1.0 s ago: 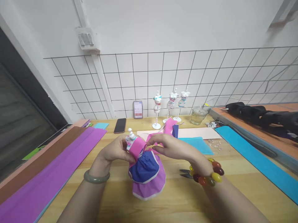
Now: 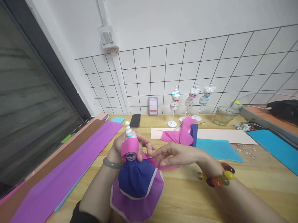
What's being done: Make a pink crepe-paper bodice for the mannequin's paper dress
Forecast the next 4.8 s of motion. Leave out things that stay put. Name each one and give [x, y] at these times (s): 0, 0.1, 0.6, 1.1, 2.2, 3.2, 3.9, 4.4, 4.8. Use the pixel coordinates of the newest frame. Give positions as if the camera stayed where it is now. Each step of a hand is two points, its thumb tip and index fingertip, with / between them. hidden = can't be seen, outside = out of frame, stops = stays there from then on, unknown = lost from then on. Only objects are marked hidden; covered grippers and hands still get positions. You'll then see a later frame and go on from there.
mannequin in tiered paper dress: [136, 178] [136, 178] [153, 158] [166, 151] [187, 155] [185, 150] [174, 156] [167, 155] [165, 155]
pink crepe-paper strip: [130, 146] [131, 145] [150, 124] [172, 128] [198, 137] [195, 129] [179, 131] [173, 132] [171, 131]
left hand: [132, 141]/[148, 143] [132, 145]/[147, 147] [148, 138]/[153, 131] [171, 137]/[156, 114] [175, 146]/[182, 132] [170, 138]/[179, 137] [172, 138]/[170, 123] [169, 141]/[170, 130] [169, 138]/[171, 126]
right hand: [160, 167]/[152, 166] [161, 172]/[151, 165] [163, 144]/[156, 140] [166, 136]/[161, 126] [198, 135]/[184, 126] [194, 126]/[185, 123] [174, 136]/[170, 130] [167, 141]/[165, 135] [164, 140]/[160, 132]

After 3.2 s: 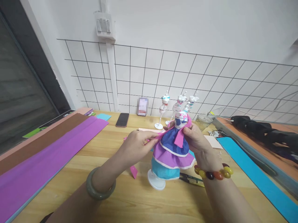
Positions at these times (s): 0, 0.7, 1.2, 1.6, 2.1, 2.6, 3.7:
mannequin in tiered paper dress: [172, 151] [162, 157] [155, 156] [154, 156] [151, 153] [144, 144] [154, 137]
pink crepe-paper strip: [183, 132] [169, 133] [163, 134] [162, 133] [157, 129] [140, 122] [134, 118]
thread snips: [193, 180] [193, 180] [193, 180] [193, 180] [193, 180] [192, 180] [185, 180]
left hand: [160, 139]/[168, 139] [163, 139]/[161, 125] [158, 142]/[160, 132] [159, 140]/[161, 128] [154, 138]/[156, 129] [140, 127]/[139, 123] [139, 119]/[138, 121]
right hand: [183, 129]/[174, 126] [164, 137]/[160, 132] [156, 143]/[155, 136] [154, 141]/[150, 133] [166, 134]/[160, 124] [192, 182]/[188, 175] [189, 184]/[185, 183]

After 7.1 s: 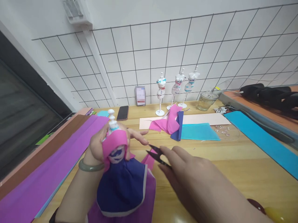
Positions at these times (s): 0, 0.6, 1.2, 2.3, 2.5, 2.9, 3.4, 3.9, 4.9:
mannequin in tiered paper dress: [122, 186] [111, 177] [126, 162] [165, 177] [163, 177] [169, 188] [167, 201] [162, 206] [169, 202]
pink crepe-paper strip: [115, 140] [100, 125] [120, 119] [177, 146] [177, 146] [187, 159] [192, 175] [192, 184] [197, 177]
pink crepe-paper strip: [149, 160] [149, 160] [174, 146] [218, 101] [208, 97] [198, 99] [184, 111] [186, 116] hidden
thread snips: [161, 157] [198, 166] [198, 166] [198, 166] [198, 166] [198, 166] hidden hidden hidden
left hand: [119, 132]/[124, 148] [105, 124]/[115, 133] [118, 139]/[126, 129] [173, 155]/[165, 112] [175, 157]/[168, 113] [180, 173]/[170, 116] [181, 188]/[190, 150] [179, 198]/[178, 170] [185, 193]/[172, 123]
right hand: [167, 164]/[160, 156] [174, 159]/[170, 147] [168, 141]/[163, 138] [208, 111]/[199, 109] [187, 105]/[187, 110] [183, 107]/[177, 103] [175, 123]/[171, 122] [176, 119]/[181, 124] unknown

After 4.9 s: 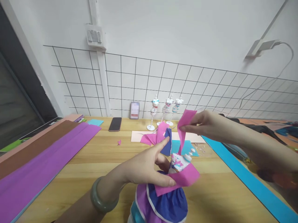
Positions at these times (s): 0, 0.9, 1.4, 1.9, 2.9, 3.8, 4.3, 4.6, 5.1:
mannequin in tiered paper dress: [164, 201] [165, 197] [165, 200] [164, 200] [160, 191] [162, 188] [164, 186] stops
pink crepe-paper strip: [184, 177] [183, 174] [184, 176] [183, 176] [180, 160] [178, 153] [178, 153] [177, 152] [176, 154]
pink crepe-paper strip: hidden [180, 135] [179, 139] [182, 138] [173, 165] [170, 159] [169, 156] [167, 153] [166, 154]
left hand: [177, 188]/[166, 136] [178, 185]/[175, 143] [180, 185]/[181, 168] [179, 185]/[180, 173] [167, 171]/[174, 163] [168, 165]/[174, 158] [170, 166]/[176, 152] [176, 165]/[174, 151] [173, 169]/[175, 152]

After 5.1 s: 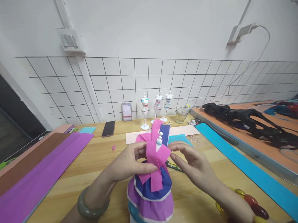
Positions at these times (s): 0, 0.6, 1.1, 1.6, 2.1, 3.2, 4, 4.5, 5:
mannequin in tiered paper dress: [151, 191] [148, 184] [149, 186] [148, 184] [148, 185] [151, 187] [154, 188] stops
pink crepe-paper strip: [162, 154] [153, 151] [153, 152] [153, 150] [155, 149] [163, 149] stops
pink crepe-paper strip: [152, 155] [143, 156] [144, 155] [144, 153] [146, 152] [156, 152] stops
left hand: [159, 170]/[162, 152] [148, 165]/[152, 151] [150, 165]/[154, 150] [150, 165]/[153, 150] [150, 163]/[154, 147] [161, 160]/[159, 146] [144, 147]/[154, 142] [142, 150]/[153, 144] [144, 148]/[148, 133]
right hand: [173, 156]/[169, 154] [157, 161]/[150, 160] [157, 163]/[151, 165] [159, 164]/[150, 165] [159, 161]/[153, 164] [157, 160]/[153, 157] [159, 160]/[154, 158] [158, 161]/[153, 159] [159, 160]/[153, 154]

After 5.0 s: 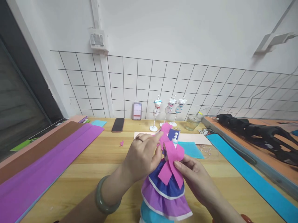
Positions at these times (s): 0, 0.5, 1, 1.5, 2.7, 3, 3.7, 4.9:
mannequin in tiered paper dress: [165, 189] [169, 184] [168, 184] [169, 186] [174, 196] [175, 195] [177, 188] [173, 182]
pink crepe-paper strip: [178, 153] [184, 150] [185, 152] [186, 154] [207, 183] [208, 183] [198, 164] [186, 151]
pink crepe-paper strip: [171, 155] [175, 153] [174, 154] [174, 156] [192, 160] [192, 161] [183, 163] [175, 151]
left hand: [159, 147]/[166, 134] [178, 164]/[169, 139] [177, 164]/[170, 155] [178, 166]/[176, 156] [195, 194]/[194, 172] [195, 194]/[195, 172] [187, 172]/[185, 160] [180, 161]/[177, 153]
right hand: [173, 162]/[166, 156] [177, 158]/[171, 151] [181, 161]/[174, 152] [180, 162]/[173, 154] [198, 128]/[192, 125] [196, 130]/[190, 128] [182, 165]/[177, 168] [180, 160]/[173, 153]

